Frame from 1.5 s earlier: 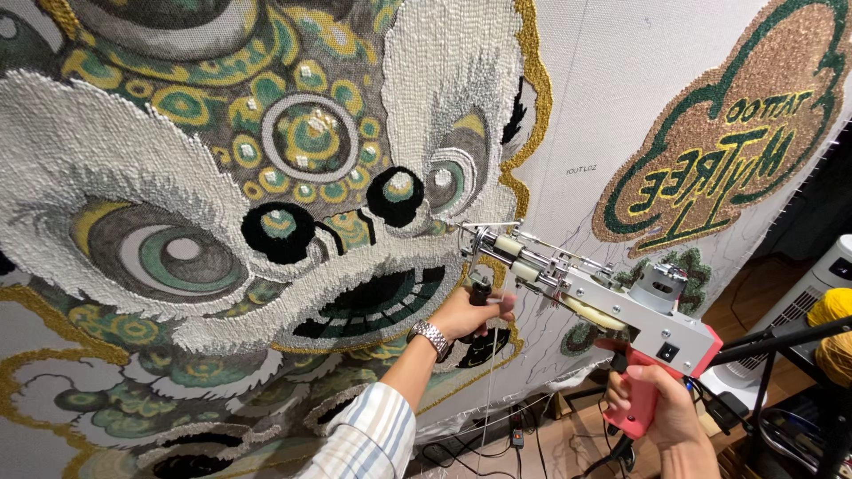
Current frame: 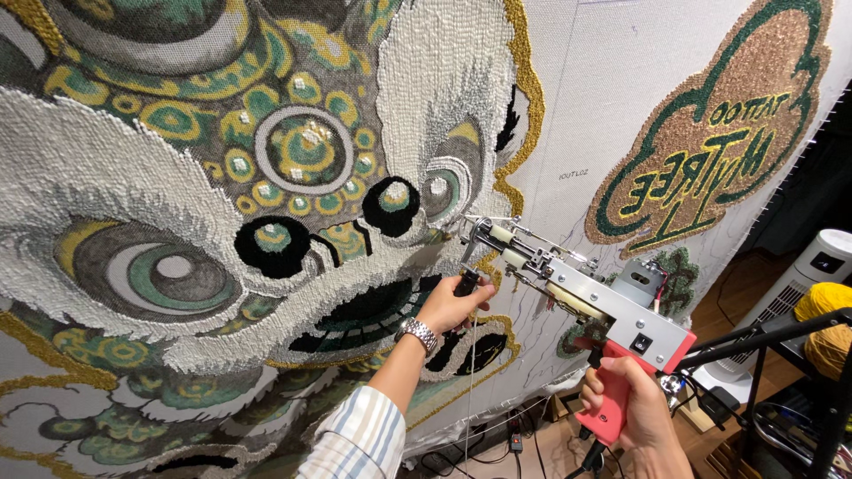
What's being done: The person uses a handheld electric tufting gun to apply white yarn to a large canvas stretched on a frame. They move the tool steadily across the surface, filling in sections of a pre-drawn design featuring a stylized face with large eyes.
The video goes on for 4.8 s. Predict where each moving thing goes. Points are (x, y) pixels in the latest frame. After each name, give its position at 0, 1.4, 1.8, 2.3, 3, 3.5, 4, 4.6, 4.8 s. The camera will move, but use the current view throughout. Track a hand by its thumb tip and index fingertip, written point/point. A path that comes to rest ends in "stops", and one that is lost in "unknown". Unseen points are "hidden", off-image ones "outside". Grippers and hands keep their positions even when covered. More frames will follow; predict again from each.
silver and pink tufting gun: (590, 295) (551, 267) (521, 267) (515, 269) (519, 264) (522, 261) (522, 262) (526, 257) (527, 256)
white yarn strand: (471, 359) (452, 346) hidden hidden (462, 300) hidden hidden hidden hidden
left hand: (490, 289)/(487, 291) (461, 267)/(457, 274) (442, 256)/(427, 262) (435, 244)/(413, 256) (439, 240)/(421, 253) (442, 237)/(425, 251) (444, 234)/(426, 249) (448, 229)/(430, 243) (447, 227)/(427, 241)
right hand: (609, 358)/(603, 362) (553, 323)/(532, 316) (504, 318)/(493, 311) (497, 324)/(488, 319) (502, 317)/(494, 316) (505, 314)/(497, 312) (508, 317)/(501, 313) (514, 310)/(508, 308) (514, 310)/(508, 305)

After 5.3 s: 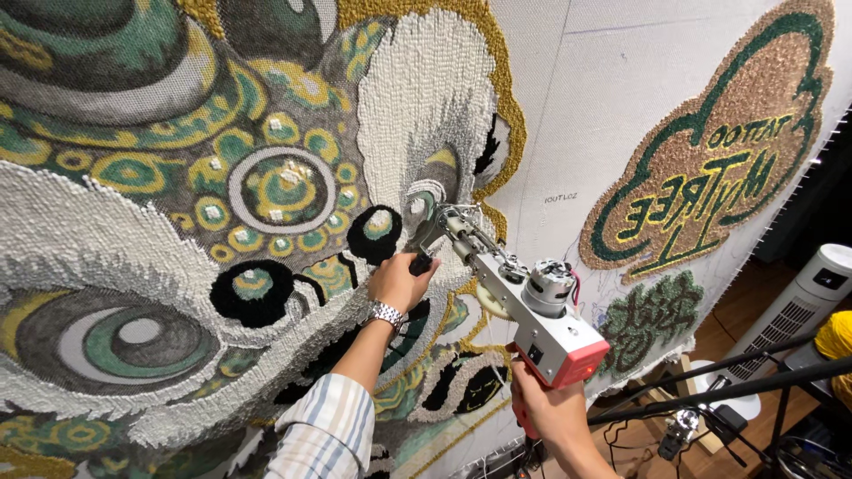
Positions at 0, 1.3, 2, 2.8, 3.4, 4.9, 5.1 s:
silver and pink tufting gun: (516, 295) (526, 288) (524, 279) (527, 271) (525, 272) (526, 262) (526, 262)
left hand: (438, 261)/(423, 270) (445, 251)/(425, 255) (446, 248)/(422, 249) (448, 242)/(431, 251) (442, 245)/(435, 254) (438, 235)/(431, 257) (441, 233)/(431, 259)
right hand: (517, 366)/(518, 367) (526, 355)/(529, 362) (535, 346)/(539, 327) (543, 346)/(549, 313) (561, 344)/(565, 329) (572, 335)/(575, 291) (584, 333)/(572, 282)

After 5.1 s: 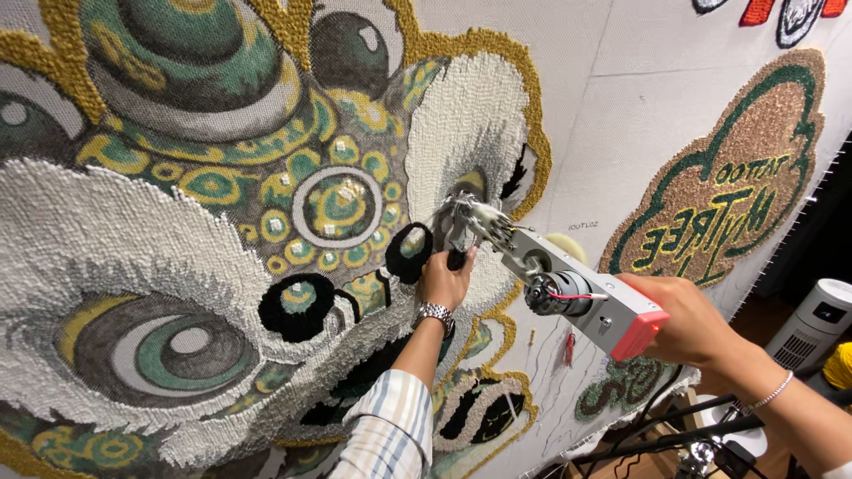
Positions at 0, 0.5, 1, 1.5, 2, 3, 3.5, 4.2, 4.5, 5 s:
silver and pink tufting gun: (559, 273) (556, 268) (555, 268) (552, 264) (605, 265) (685, 308) (665, 333) (646, 349) (602, 385) (433, 426)
white yarn strand: hidden hidden hidden hidden hidden hidden hidden hidden (543, 428) (492, 389)
left hand: (475, 248)/(463, 274) (470, 247)/(458, 277) (473, 250)/(449, 262) (471, 249)/(441, 261) (515, 275)/(528, 269) (591, 332)/(600, 325) (564, 337)/(577, 334) (556, 363)/(567, 356) (514, 335)/(507, 332) (532, 346)/(519, 362)
right hand: (620, 336)/(608, 288) (620, 316)/(603, 264) (631, 310)/(604, 259) (629, 306)/(601, 253) (686, 316)/(665, 267) (757, 394)/(718, 360) (715, 412)/(677, 379) (701, 426)/(670, 408) (632, 472)/(633, 443) (541, 384)/(533, 370)

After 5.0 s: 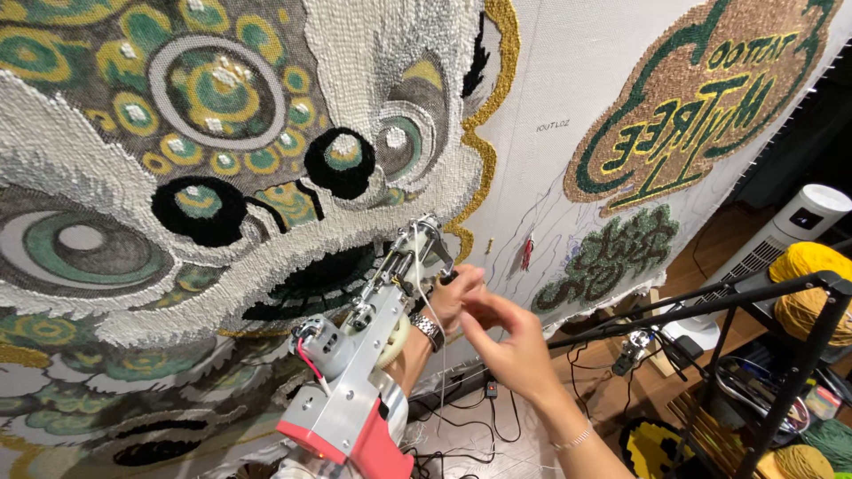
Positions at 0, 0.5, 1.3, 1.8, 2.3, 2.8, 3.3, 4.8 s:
silver and pink tufting gun: (366, 346) (374, 354) (376, 349) (417, 346) (483, 362) (561, 317) (597, 291) (539, 251)
white yarn strand: (433, 313) (423, 290) (450, 261) (484, 265) (506, 270) (465, 361) hidden (470, 318)
left hand: (481, 270)/(465, 286) (475, 280)/(461, 288) (467, 282)/(462, 295) (464, 296)/(451, 303) (453, 289)/(437, 273) (461, 287)/(449, 293) (486, 260)/(469, 272) (452, 225)/(429, 233)
right hand: (464, 319)/(461, 302) (425, 311)/(430, 296) (473, 284)/(466, 286) (521, 295)/(516, 292) (541, 311)/(535, 306) (602, 343)/(576, 330) (615, 348)/(594, 347) (526, 314)/(530, 311)

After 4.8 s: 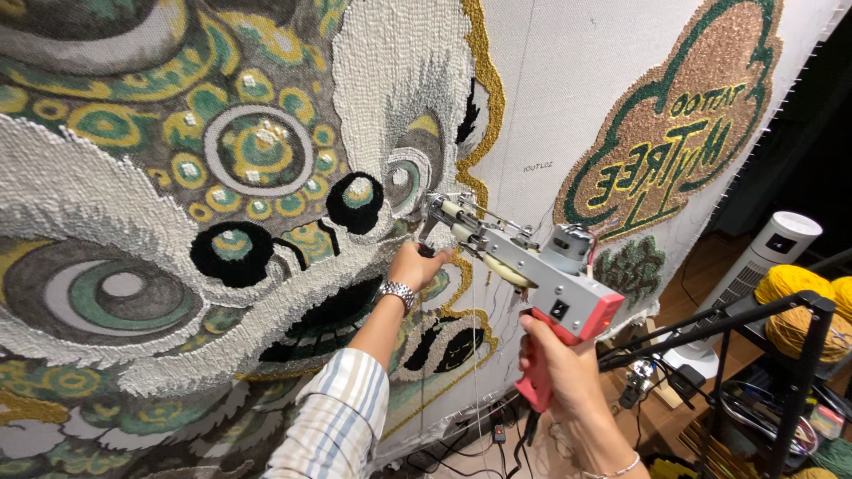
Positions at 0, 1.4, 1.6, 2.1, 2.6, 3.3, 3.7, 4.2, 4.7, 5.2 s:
silver and pink tufting gun: (532, 270) (493, 261) (495, 258) (494, 256) (495, 251) (497, 243) (497, 240) (497, 238) (505, 238) (591, 244)
white yarn strand: (475, 339) (454, 295) (472, 333) (473, 349) (474, 365) hidden hidden hidden (469, 359) (470, 364)
left hand: (453, 255)/(432, 264) (399, 235)/(393, 230) (400, 234)/(394, 230) (403, 233)/(394, 227) (405, 228)/(396, 224) (407, 219)/(400, 219) (414, 213)/(403, 217) (415, 206)/(407, 223) (426, 213)/(415, 226) (503, 244)/(512, 247)
right hand: (528, 321)/(531, 320) (480, 318)/(473, 311) (485, 316)/(479, 313) (491, 318)/(493, 323) (494, 311)/(496, 315) (501, 307)/(503, 297) (507, 302)/(516, 283) (507, 303)/(519, 266) (511, 305)/(519, 278) (622, 321)/(605, 289)

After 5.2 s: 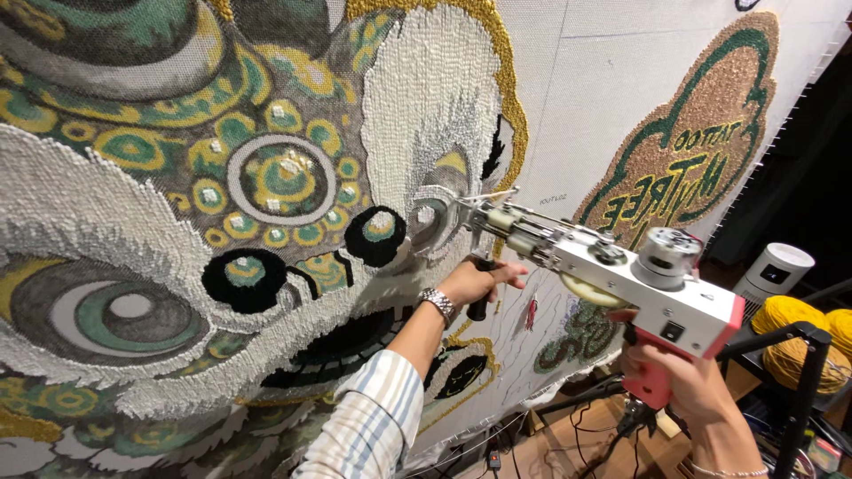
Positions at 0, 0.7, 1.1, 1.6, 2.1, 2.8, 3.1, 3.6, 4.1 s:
silver and pink tufting gun: (606, 273) (601, 304) (589, 303) (578, 292) (559, 284) (517, 286) stops
white yarn strand: (481, 389) (484, 397) (484, 384) (474, 381) (459, 367) (473, 351) (474, 365) hidden hidden
left hand: (518, 269)/(525, 272) (506, 306)/(507, 311) (499, 302)/(502, 307) (485, 300)/(486, 308) (466, 293)/(464, 302) (440, 262)/(422, 270) (437, 257)/(422, 268) stops
right hand: (639, 351)/(620, 318) (636, 387)/(622, 358) (619, 383)/(613, 376) (605, 371)/(602, 368) (566, 355)/(553, 344) (511, 349)/(501, 344) (508, 346)/(502, 344) (508, 342)/(501, 338) (505, 343)/(505, 350)

